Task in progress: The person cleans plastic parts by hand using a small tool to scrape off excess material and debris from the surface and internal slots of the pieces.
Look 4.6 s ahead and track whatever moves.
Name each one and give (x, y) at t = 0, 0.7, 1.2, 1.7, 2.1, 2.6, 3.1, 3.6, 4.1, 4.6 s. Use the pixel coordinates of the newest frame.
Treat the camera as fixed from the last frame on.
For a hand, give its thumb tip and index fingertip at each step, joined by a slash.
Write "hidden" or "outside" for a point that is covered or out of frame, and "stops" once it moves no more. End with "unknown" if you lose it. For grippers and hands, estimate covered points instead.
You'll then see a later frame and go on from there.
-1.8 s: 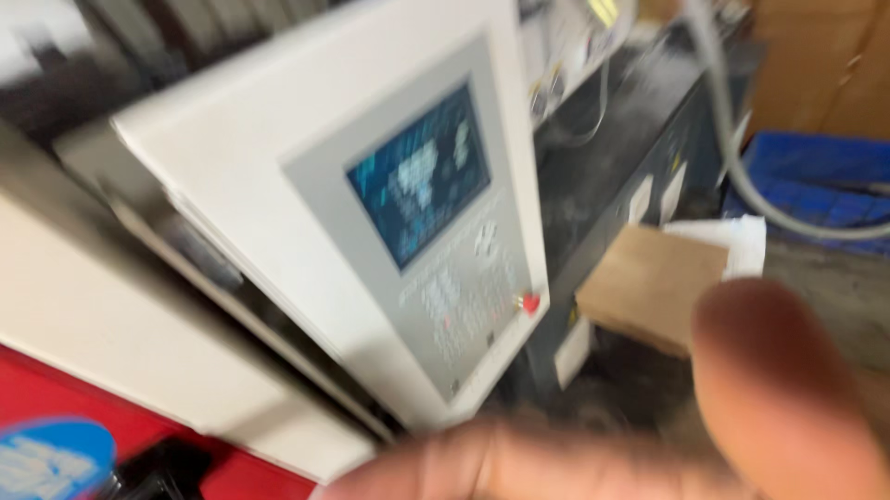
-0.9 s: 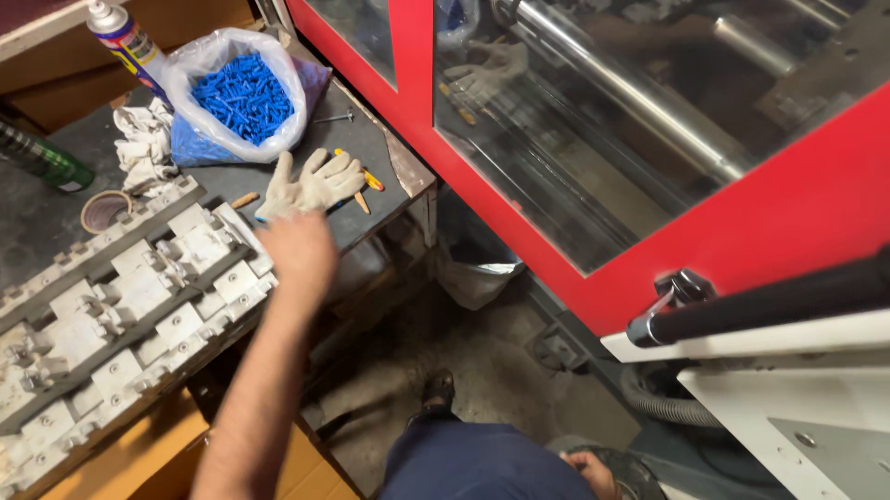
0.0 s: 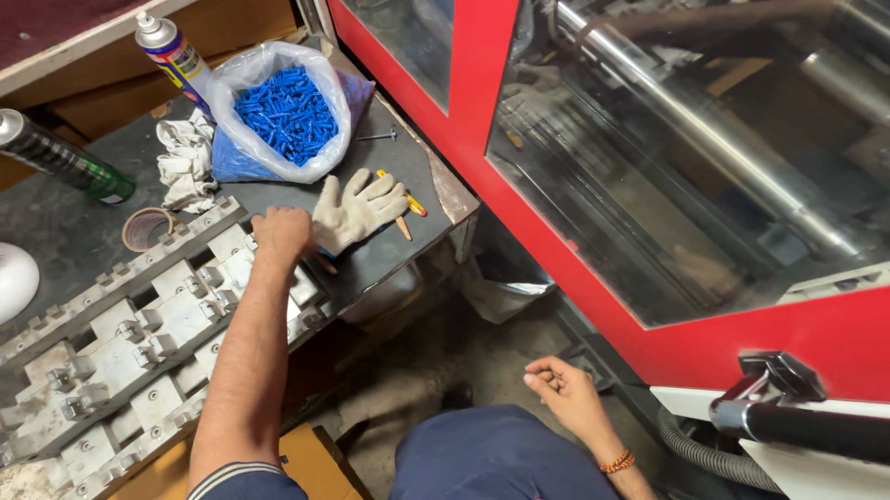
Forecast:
red sliding machine door with window: (674, 160) (674, 160) (674, 160) (674, 160) (674, 160) (674, 160) (674, 160) (674, 160) outside outside
left hand: (305, 234)/(302, 221) (514, 322)/(507, 306) (539, 361)/(548, 330) (503, 290)/(504, 290) (538, 288)/(550, 293) (539, 297)/(553, 295) (560, 291)/(558, 279) (521, 272)/(522, 305) (684, 214)/(716, 152) (617, 100)/(609, 89)
right hand: (528, 377)/(527, 370) (530, 322)/(534, 308) (543, 326)/(556, 336) (524, 330)/(534, 337) (520, 340)/(531, 348) (516, 344)/(522, 348) (513, 368)/(525, 368) (787, 387)/(800, 383) (671, 292)/(672, 270) outside

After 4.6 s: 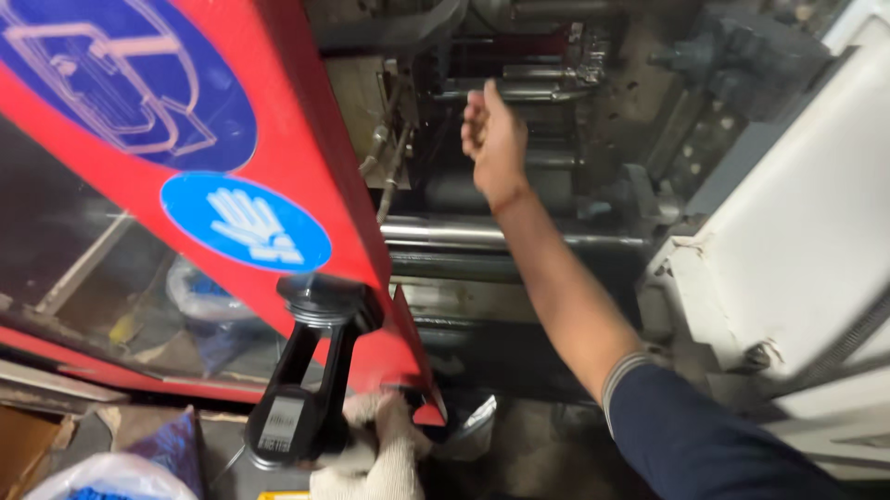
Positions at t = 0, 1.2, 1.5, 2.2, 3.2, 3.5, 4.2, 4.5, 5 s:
red sliding machine door with window: (153, 236) (134, 323) (273, 416) (389, 394) (539, 328) (488, 339) stops
grey molded plastic part: hidden (511, 334) outside outside outside outside outside outside outside
left hand: (430, 367)/(418, 350) (410, 478)/(328, 471) outside outside outside outside outside outside outside
right hand: (495, 89)/(477, 105) (501, 290)/(479, 308) (449, 465)/(462, 495) (478, 486)/outside outside outside outside outside outside

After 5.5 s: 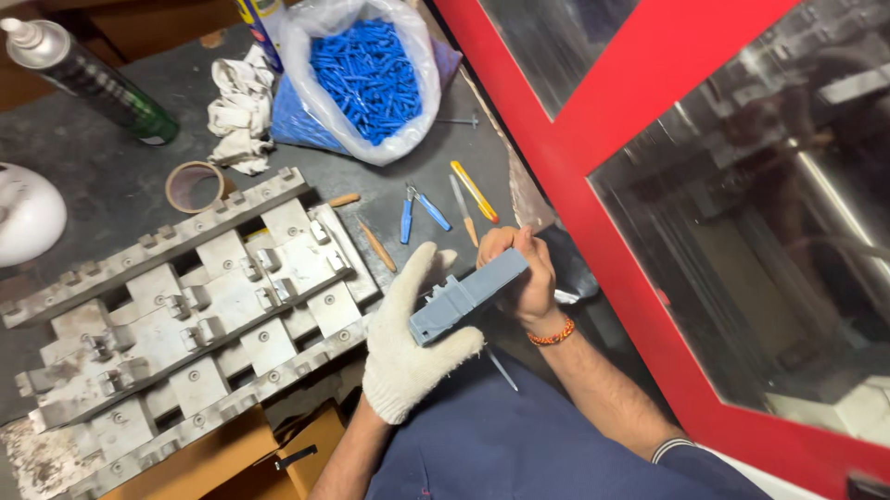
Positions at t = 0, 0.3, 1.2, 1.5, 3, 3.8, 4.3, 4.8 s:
grey molded plastic part: (469, 296) (449, 275) (396, 327) (371, 359) (438, 205) (438, 205) (444, 234) (441, 215)
blue-handled cutters: (417, 208) (417, 208) (417, 208) (396, 227) (475, 265) (466, 264) (516, 278) (506, 279)
left hand: (481, 338)/(427, 247) (417, 304)/(412, 229) (368, 320)/(388, 293) (332, 350)/(346, 335) (466, 200)/(431, 203) (462, 205)/(436, 154) (456, 257)/(442, 228) (450, 226)/(441, 195)
right hand: (531, 226)/(500, 265) (505, 201)/(476, 228) (443, 243)/(450, 255) (406, 230)/(424, 205) (473, 293)/(476, 246) (476, 279)/(469, 247) (501, 304)/(513, 263) (492, 306)/(505, 262)

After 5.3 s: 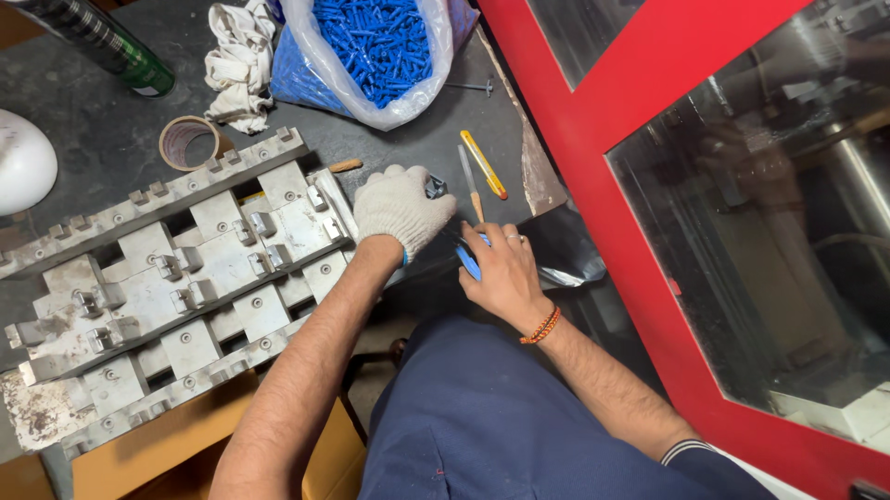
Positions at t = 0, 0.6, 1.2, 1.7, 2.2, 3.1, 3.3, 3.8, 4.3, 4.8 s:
grey molded plastic part: (428, 199) (428, 198) (426, 198) (427, 198) (428, 200) (431, 200) (434, 201) (434, 200) (426, 255) (410, 328)
blue-handled cutters: (470, 254) (466, 248) (465, 251) (467, 251) (466, 251) (465, 248) (466, 246) (470, 255) (555, 264) (452, 217)
left hand: (447, 201)/(423, 187) (453, 203)/(423, 193) (451, 204)/(425, 192) (452, 202)/(427, 194) (453, 204)/(424, 197) (459, 206)/(429, 199) (462, 208)/(432, 202) (463, 205)/(434, 199) (421, 214)/(418, 205) (374, 331)/(376, 312)
right hand: (465, 270)/(465, 225) (462, 266)/(466, 222) (461, 265)/(461, 224) (461, 263)/(463, 224) (464, 266)/(465, 227) (463, 266)/(469, 225) (462, 266)/(468, 225) (464, 264)/(466, 232) (558, 244)/(555, 245) (438, 238)/(451, 197)

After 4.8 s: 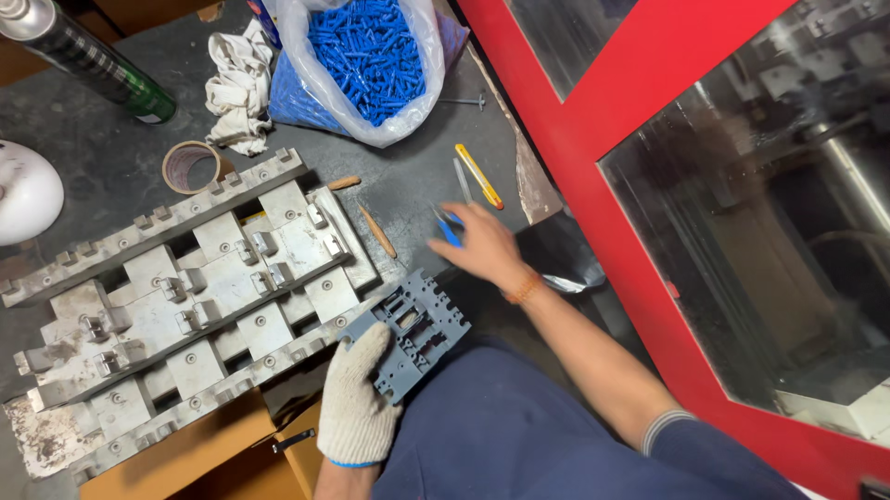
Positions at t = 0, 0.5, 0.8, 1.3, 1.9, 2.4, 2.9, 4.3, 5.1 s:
grey molded plastic part: (409, 333) (418, 338) (441, 259) (462, 216) (464, 215) (465, 215) (462, 212) (444, 226) (472, 217)
blue-handled cutters: (448, 226) (407, 182) stops
wooden-handled flat file: (462, 181) (470, 186) (495, 259) (482, 268) (476, 266) (473, 261) (470, 258) (471, 302) (512, 274)
left hand: (374, 337)/(375, 320) (388, 336)/(388, 308) (464, 266)/(443, 243) (485, 224)/(467, 216) (486, 225)/(468, 218) (485, 224)/(465, 220) (484, 222)/(464, 216) (476, 219)/(448, 215) (472, 236)/(457, 169)
right hand: (434, 247)/(447, 207) (471, 203)/(480, 200) (503, 260)/(500, 267) (488, 282)/(495, 307) (477, 270)/(482, 297) (469, 262)/(474, 288) (469, 258)/(474, 282) (478, 310)/(488, 332) (518, 285)/(519, 311)

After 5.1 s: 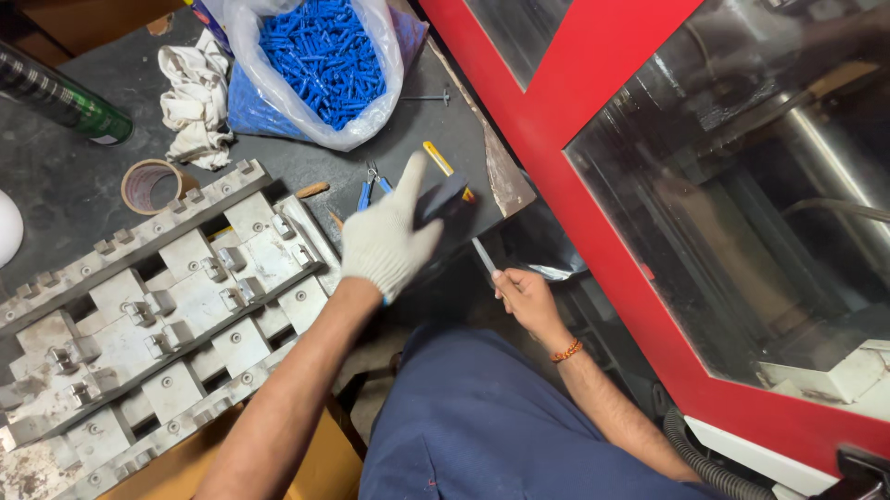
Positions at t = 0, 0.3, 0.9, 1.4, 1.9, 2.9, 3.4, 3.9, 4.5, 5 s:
grey molded plastic part: (437, 208) (431, 223) (436, 208) (432, 204) (430, 199) (428, 198) (419, 203) (391, 266) (356, 283) (328, 292)
wooden-handled flat file: (488, 262) (497, 262) (472, 274) (451, 256) (440, 245) (439, 247) (449, 282) (464, 257) (418, 205) (418, 205)
left hand: (438, 228)/(417, 162) (440, 236)/(434, 200) (456, 220)/(435, 206) (455, 212)/(430, 207) (451, 208)/(430, 207) (450, 205)/(429, 199) (447, 208)/(427, 202) (363, 234)/(370, 222) (288, 286)/(303, 254) (256, 306)/(267, 277)
right hand: (497, 273)/(500, 299) (504, 272)/(505, 299) (477, 285)/(486, 307) (456, 270)/(467, 294) (445, 259)/(458, 282) (450, 258)/(466, 284) (466, 293)/(482, 313) (482, 260)/(481, 280) (434, 168)/(444, 168) (455, 161)/(456, 159)

